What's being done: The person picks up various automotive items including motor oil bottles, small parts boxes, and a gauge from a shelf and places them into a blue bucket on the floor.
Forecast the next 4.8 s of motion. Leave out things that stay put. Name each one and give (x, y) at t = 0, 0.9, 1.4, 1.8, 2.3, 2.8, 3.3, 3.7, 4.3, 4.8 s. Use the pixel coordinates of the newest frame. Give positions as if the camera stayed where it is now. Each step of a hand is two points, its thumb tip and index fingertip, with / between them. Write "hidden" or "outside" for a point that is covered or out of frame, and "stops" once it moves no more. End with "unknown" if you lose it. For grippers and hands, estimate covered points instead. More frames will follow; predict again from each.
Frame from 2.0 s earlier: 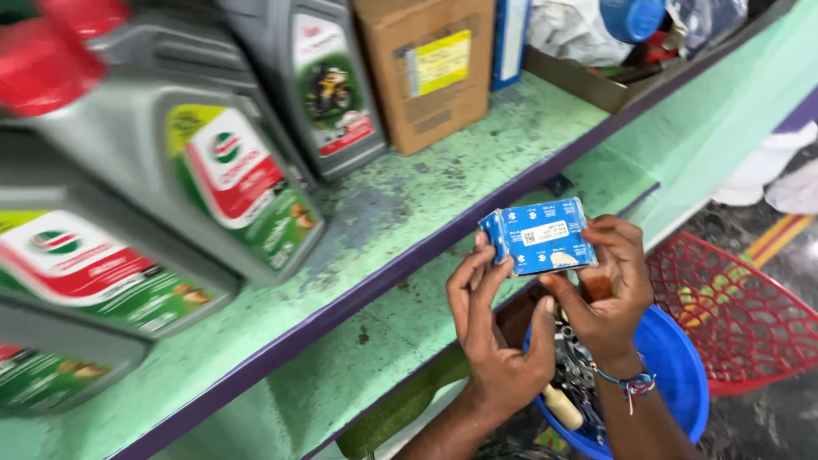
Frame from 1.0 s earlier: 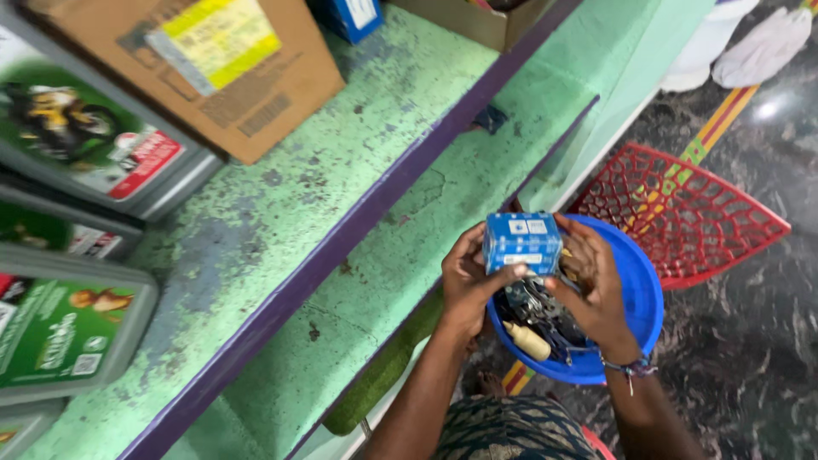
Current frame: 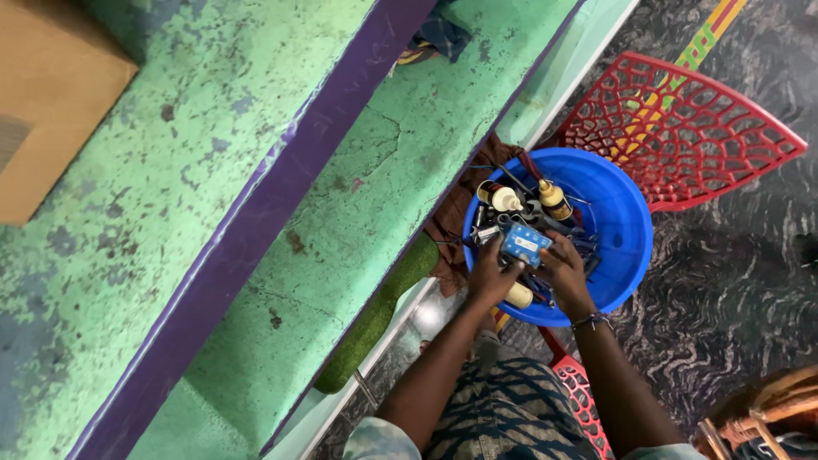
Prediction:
small blue parts box: (525, 245) (538, 223) (541, 222) (552, 215) (572, 214) (589, 223) stops
brown cardboard box with yellow label: (51, 109) (51, 109) (51, 109) (51, 109) (51, 109) (51, 109) (51, 109) (51, 109) (51, 109) outside
left hand: (522, 265)/(500, 233) (543, 271)/(523, 252) (536, 268)/(524, 254) (531, 278)/(521, 268) (534, 283)/(529, 274) (538, 266)/(536, 258) (504, 266)/(496, 240) (306, 453)/(240, 412) unknown
right hand: (543, 252)/(547, 234) (542, 238)/(548, 225) (541, 237)/(552, 222) (538, 227)/(563, 214) (561, 233)/(591, 199) (571, 251)/(584, 234) (511, 254)/(509, 238) (353, 315)/(339, 279) unknown

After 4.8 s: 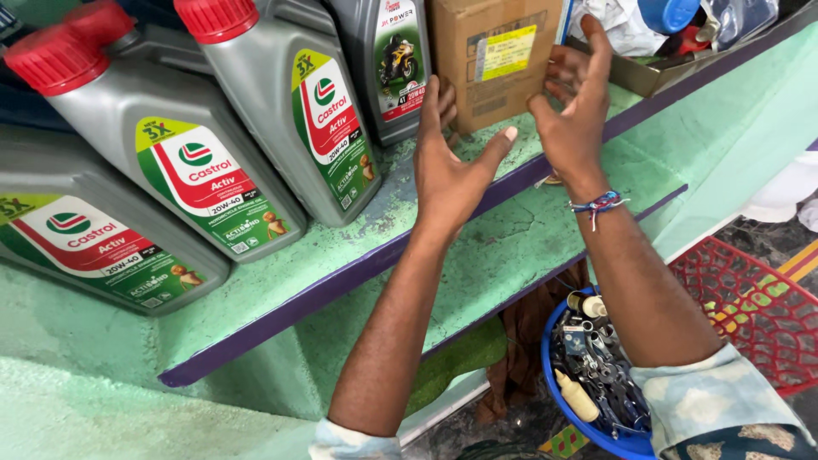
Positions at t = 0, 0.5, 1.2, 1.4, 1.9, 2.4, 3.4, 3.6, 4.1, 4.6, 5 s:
brown cardboard box with yellow label: (498, 57) (553, 67) (710, 146) (707, 232) (655, 330) (643, 366) (636, 340) (638, 341) stops
left hand: (514, 134)/(429, 76) (524, 143)/(465, 80) (591, 216)/(573, 142) (620, 305)/(599, 220) (647, 373)/(610, 276) (662, 390)/(612, 327) (652, 374)/(627, 327) (650, 382)/(629, 337) (640, 388)/(621, 347) (629, 381)/(611, 341) (623, 358)/(615, 326)
right hand: (525, 94)/(584, 24) (578, 136)/(604, 82) (652, 226)/(771, 222) (696, 297)/(787, 269) (685, 371)/(731, 351) (668, 396)/(660, 384) (651, 359)/(662, 354) (641, 361)/(657, 356) (647, 362)/(659, 360) (661, 366)/(668, 365) (655, 341)/(651, 330)

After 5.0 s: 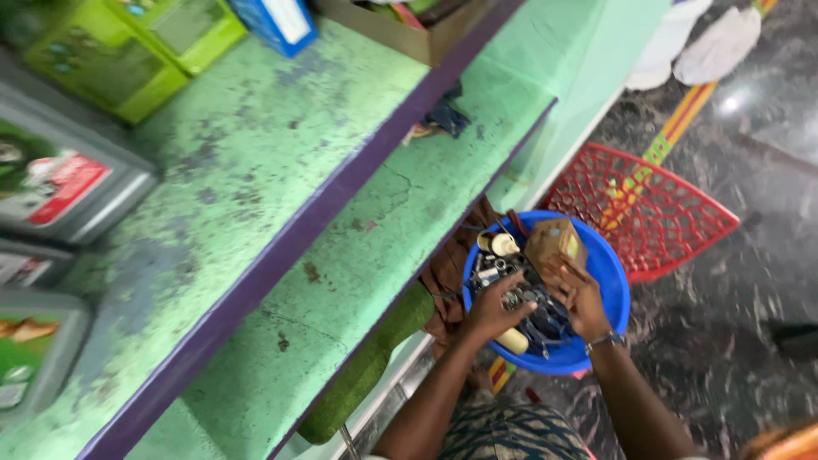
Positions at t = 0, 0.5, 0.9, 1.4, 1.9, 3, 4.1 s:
large blue patterned box: (275, 23) (275, 23) (275, 23) (275, 23) outside outside (531, 240)
left hand: (534, 307)/(521, 272) (472, 296)/(433, 322) (253, 218)/(261, 237) (221, 111)/(141, 43) (238, 124)/(182, 77) (262, 125)/(137, 69) (527, 284)/(519, 246)
right hand: (564, 270)/(559, 256) (511, 240)/(489, 202) (347, 243)/(318, 169) (236, 38)/outside outside outside (594, 241)/(602, 183)

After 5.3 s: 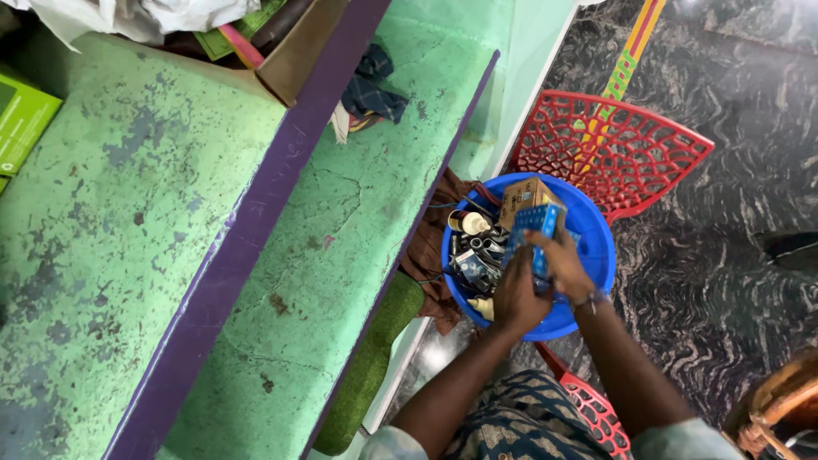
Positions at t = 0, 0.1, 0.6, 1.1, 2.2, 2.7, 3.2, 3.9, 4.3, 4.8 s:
large blue patterned box: (534, 239) (529, 219) (516, 205) (511, 218) stops
white ignition coil with black cable: outside outside outside outside outside outside (107, 73) (405, 267) (475, 245) (500, 241)
left hand: (552, 285)/(525, 246) (554, 279)/(527, 237) (531, 279)/(515, 252) (505, 229)/(509, 217) outside outside outside (396, 410)/(341, 348) (436, 337)/(457, 289) (484, 284)/(479, 255)
right hand: (527, 233)/(536, 215) (530, 216)/(541, 200) (523, 194)/(528, 198) (548, 186)/(548, 184) outside outside outside unknown

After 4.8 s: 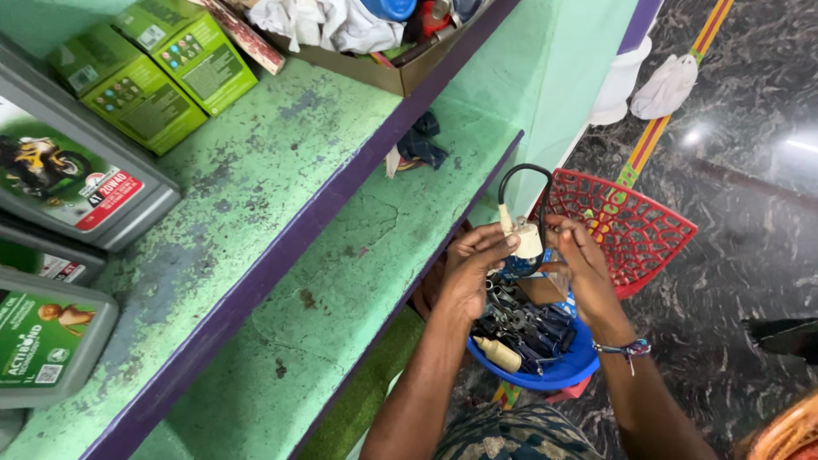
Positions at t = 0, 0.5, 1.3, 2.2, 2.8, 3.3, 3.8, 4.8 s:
white ignition coil with black cable: (525, 240) (523, 255) (510, 275) (525, 306) (547, 309) hidden hidden (551, 328)
green Amaron battery box: (192, 54) (192, 54) (192, 54) (192, 54) (192, 54) (192, 54) (192, 54) (170, 34)
left hand: (516, 243)/(513, 228) (508, 251)/(512, 246) (510, 279)/(506, 269) (524, 337)/(517, 335) (517, 321)/(516, 320) (496, 273)/(488, 286) (407, 230)/(397, 226) (229, 163)/(178, 132)
right hand: (563, 233)/(550, 218) (532, 257)/(547, 227) (528, 271)/(524, 264) (530, 294)/(528, 297) (568, 300)/(553, 306) (541, 288)/(524, 293) (469, 174)/(434, 180) (152, 72)/(132, 17)

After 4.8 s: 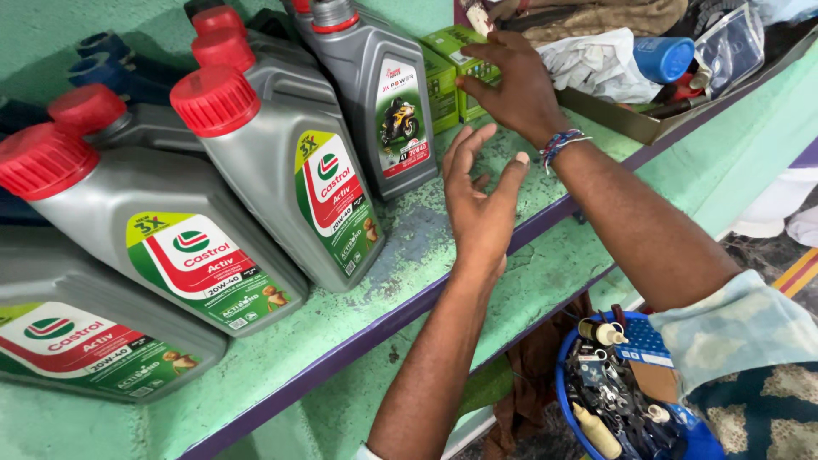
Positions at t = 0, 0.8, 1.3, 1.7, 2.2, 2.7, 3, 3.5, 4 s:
green Amaron battery box: (468, 66) (523, 63) (572, 94) (675, 190) (685, 317) (673, 390) (649, 426) (641, 414) (638, 397)
left hand: (522, 160)/(493, 129) (530, 158)/(506, 130) (532, 165)/(508, 134) (596, 215)/(571, 165) (665, 331)/(642, 275) (652, 394)/(646, 363) (631, 428)/(620, 406) (627, 427)/(611, 391) (625, 417)/(613, 404)
right hand: (460, 87)/(468, 51) (541, 64)/(552, 30) (622, 90)/(635, 61) (771, 174)/(745, 153) (739, 332)/(734, 296) (701, 407)/(692, 398) (671, 435)/(662, 437) (645, 431)/(653, 430) (675, 421)/(680, 417)

